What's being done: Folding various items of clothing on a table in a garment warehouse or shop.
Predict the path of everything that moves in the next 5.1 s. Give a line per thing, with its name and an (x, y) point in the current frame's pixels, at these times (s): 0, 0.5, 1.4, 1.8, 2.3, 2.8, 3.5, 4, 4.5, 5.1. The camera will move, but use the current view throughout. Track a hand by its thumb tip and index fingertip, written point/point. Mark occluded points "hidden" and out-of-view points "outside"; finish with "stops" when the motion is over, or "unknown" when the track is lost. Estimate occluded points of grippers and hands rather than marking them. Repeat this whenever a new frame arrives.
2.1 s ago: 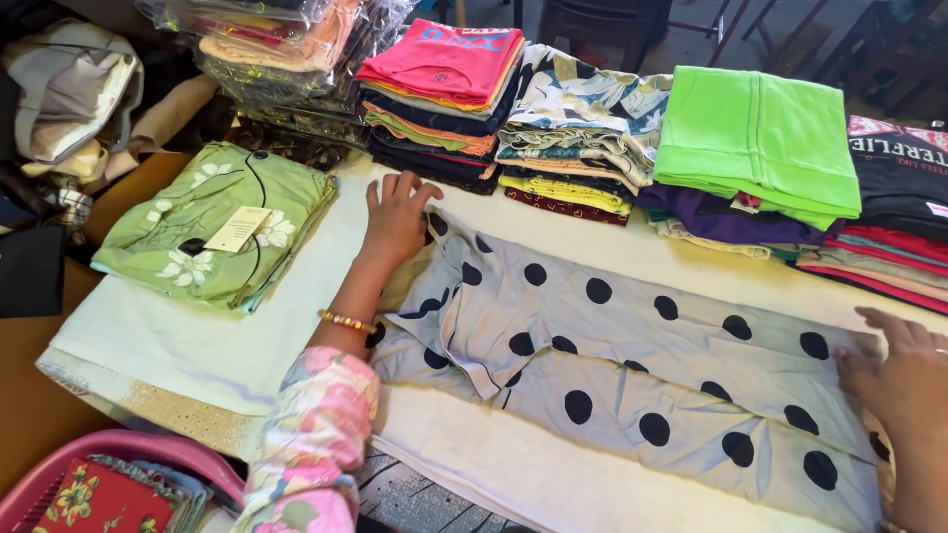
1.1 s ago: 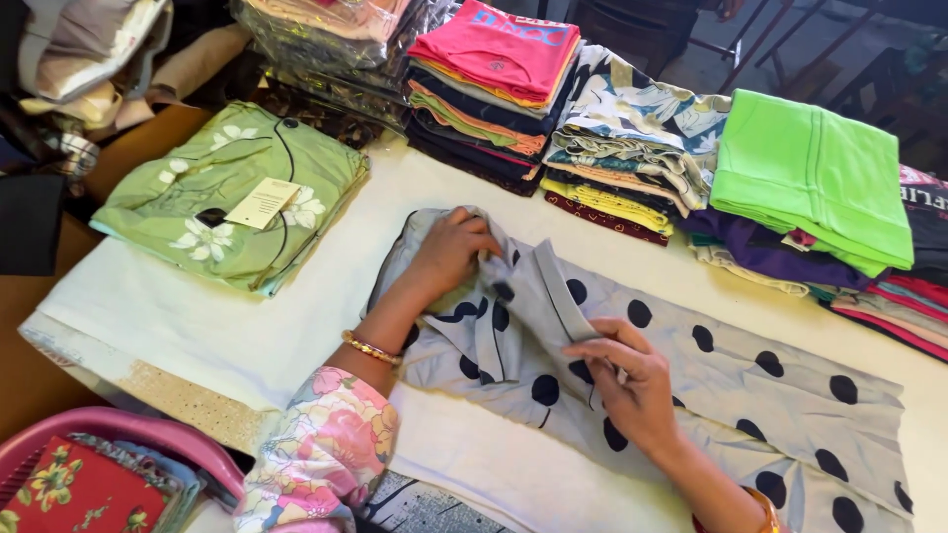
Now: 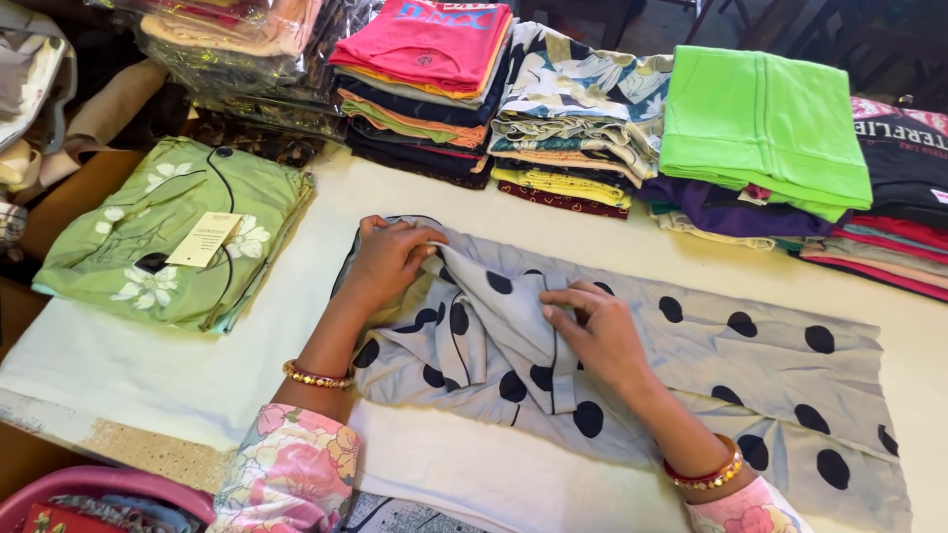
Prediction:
grey shirt with black polka dots: (630, 348) (621, 357) (611, 358) (599, 353) (589, 362) (604, 361) (616, 356) (619, 359) (607, 370) (609, 362)
left hand: (432, 252)/(443, 246) (442, 256)/(443, 234) (432, 249)/(435, 242) (430, 271)/(442, 266) (422, 328)/(456, 281) (422, 350)/(454, 308) (417, 342)/(439, 312) (414, 340)/(432, 309) (402, 335)/(427, 321) (446, 313)/(453, 276)
right hand: (547, 312)/(544, 296) (567, 303)/(566, 286) (544, 323)/(532, 307) (465, 358)/(452, 348) (446, 262)/(460, 245) (508, 334)/(472, 307) (533, 310)/(537, 281) (533, 361)/(491, 312) (526, 520)/(530, 502) (550, 243)/(560, 232)

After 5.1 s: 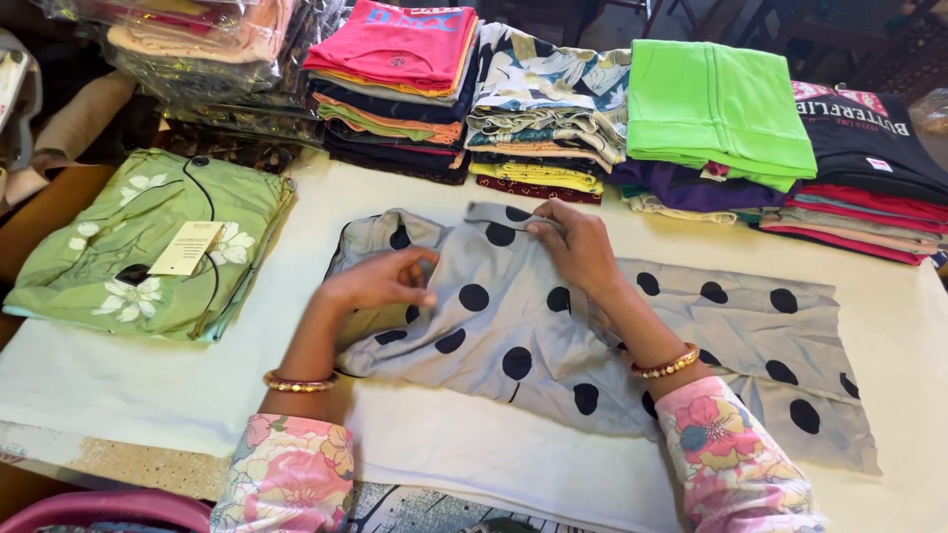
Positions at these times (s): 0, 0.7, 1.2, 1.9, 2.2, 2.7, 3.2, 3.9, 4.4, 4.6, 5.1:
grey shirt with black polka dots: (592, 338) (592, 340) (579, 336) (599, 332) (602, 337) (595, 332) (578, 340) (587, 344) (554, 337) (547, 336) (540, 333)
left hand: (433, 302)/(438, 267) (416, 310)/(424, 261) (397, 320)/(408, 303) (387, 345)/(392, 316) (366, 349)/(376, 327) (421, 323)/(444, 295) (579, 358)/(593, 290) (610, 353)/(607, 278) (695, 410)/(722, 360) (742, 435)/(773, 373) (799, 377)/(804, 338)
right hand: (530, 226)/(539, 215) (515, 258)/(517, 217) (576, 313)/(556, 311) (535, 376)/(504, 354) (527, 387)/(514, 377) (560, 413)/(532, 391) (744, 339)/(740, 321) (826, 349)/(844, 312) (805, 368)/(840, 312) (798, 366)/(837, 311) (806, 360)/(832, 309)

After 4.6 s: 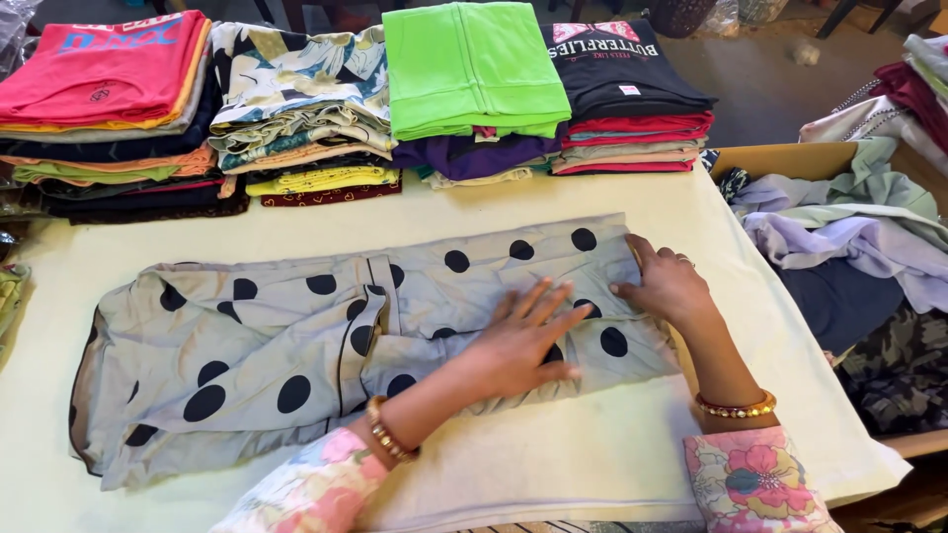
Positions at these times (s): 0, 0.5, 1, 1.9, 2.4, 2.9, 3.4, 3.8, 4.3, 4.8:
grey shirt with black polka dots: (382, 338) (383, 334) (369, 346) (367, 347) (370, 344) (354, 340) (328, 346) (320, 346) (324, 348) (331, 358)
left hand: (568, 375)/(582, 309) (603, 307)/(606, 268) (606, 273)/(605, 260) (649, 332)/(655, 283) (561, 262)/(579, 255) (532, 269)/(549, 257) (475, 273)/(509, 260) (491, 303)/(469, 250) (497, 317)/(482, 261) (340, 304)/(351, 275)
right hand: (613, 292)/(632, 233) (620, 284)/(631, 232) (645, 246)/(647, 225) (644, 260)/(639, 248) (601, 300)/(616, 239) (583, 283)/(593, 220) (523, 310)/(508, 263) (505, 291)/(501, 277) (502, 314)/(492, 302) (479, 334)/(451, 301)

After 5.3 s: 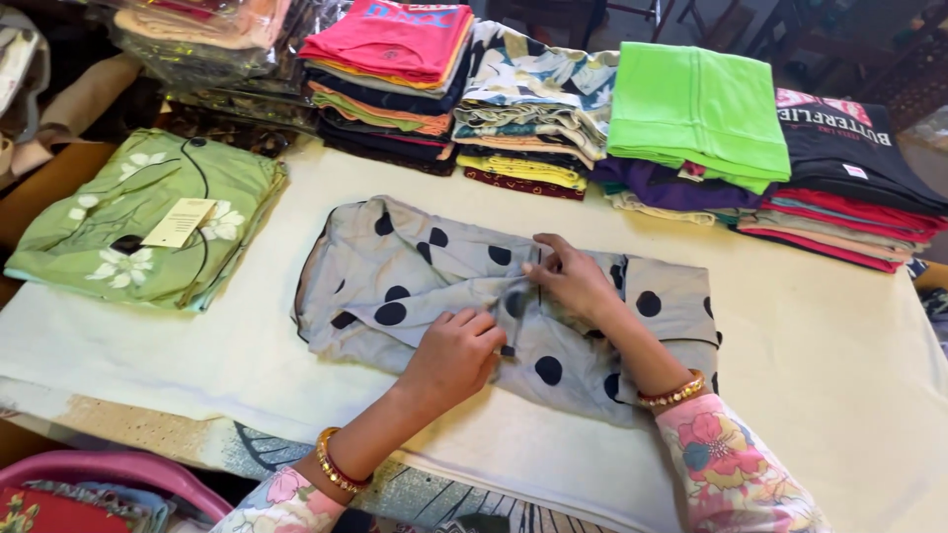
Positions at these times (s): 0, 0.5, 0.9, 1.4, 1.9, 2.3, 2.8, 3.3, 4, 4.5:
grey shirt with black polka dots: (504, 303) (497, 307) (503, 305) (503, 310) (493, 305) (488, 305) (463, 296) (445, 299) (422, 302) (410, 291)
left hand: (492, 356)/(494, 346) (495, 401)/(521, 361) (360, 366)/(366, 343) (354, 373)/(344, 360) (554, 368)/(575, 315) (649, 328)/(668, 310) (552, 283)/(592, 284) (439, 250)/(485, 236) (322, 305)/(296, 268) (340, 315)/(322, 313)
right hand: (525, 270)/(537, 241) (540, 276)/(532, 239) (532, 392)/(534, 377) (539, 409)/(535, 395) (707, 295)/(722, 269) (690, 343)/(712, 305) (587, 327)/(591, 259) (463, 307)/(458, 242) (357, 250)/(338, 221) (368, 204)/(363, 194)

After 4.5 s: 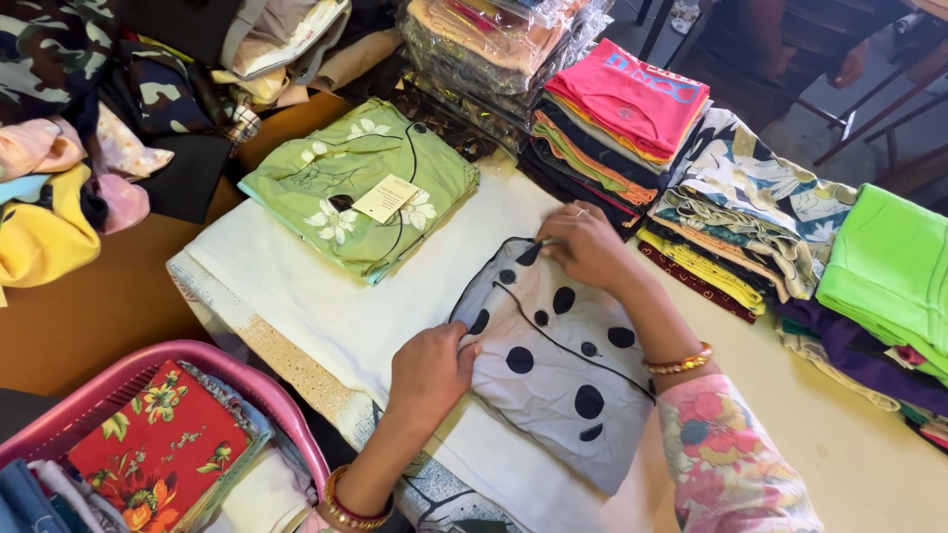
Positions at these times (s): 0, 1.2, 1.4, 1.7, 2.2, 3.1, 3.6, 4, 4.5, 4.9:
grey shirt with black polka dots: (551, 355) (725, 346) (801, 349) (663, 447) (644, 438) (639, 439) (653, 442) (656, 449) (660, 450) (640, 438)
left hand: (480, 350)/(461, 338) (697, 257)/(707, 231) (695, 289)/(738, 269) (554, 455)/(581, 468) (644, 322)/(650, 308) (637, 315)/(652, 290) (594, 408)/(610, 374) (584, 419)/(604, 377) (674, 381)/(699, 364) (678, 400)/(705, 359)
right hand: (545, 254)/(543, 243) (874, 365)/(906, 288) outside outside (787, 422)/(828, 401) (771, 406)/(784, 385) (742, 506)/(768, 462) outside/(764, 487) (738, 473)/(780, 417) (691, 420)/(724, 375)

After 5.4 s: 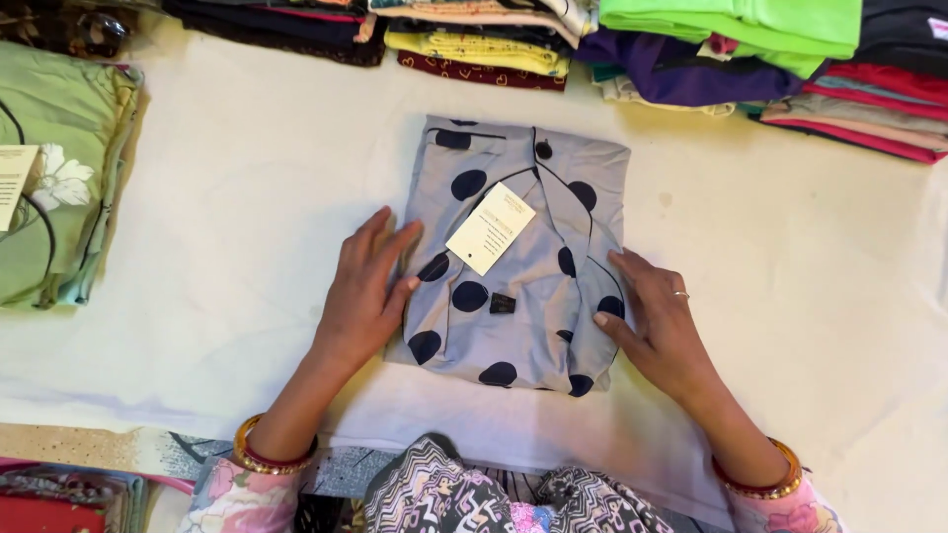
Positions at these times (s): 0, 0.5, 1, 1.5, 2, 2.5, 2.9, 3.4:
grey shirt with black polka dots: (512, 255) (517, 259) (526, 258) (173, 104) (49, 100) (4, 110) outside hidden
left hand: (419, 282)/(417, 224) (435, 279)/(426, 224) (441, 286)/(444, 215) outside outside outside outside (208, 123)/(180, 34)
right hand: (598, 320)/(612, 256) (587, 339)/(602, 267) (591, 348)/(589, 245) (202, 202)/(142, 15) (51, 198)/(43, 94) (34, 240)/(3, 125) (241, 314)/(191, 256) (679, 330)/(689, 267)

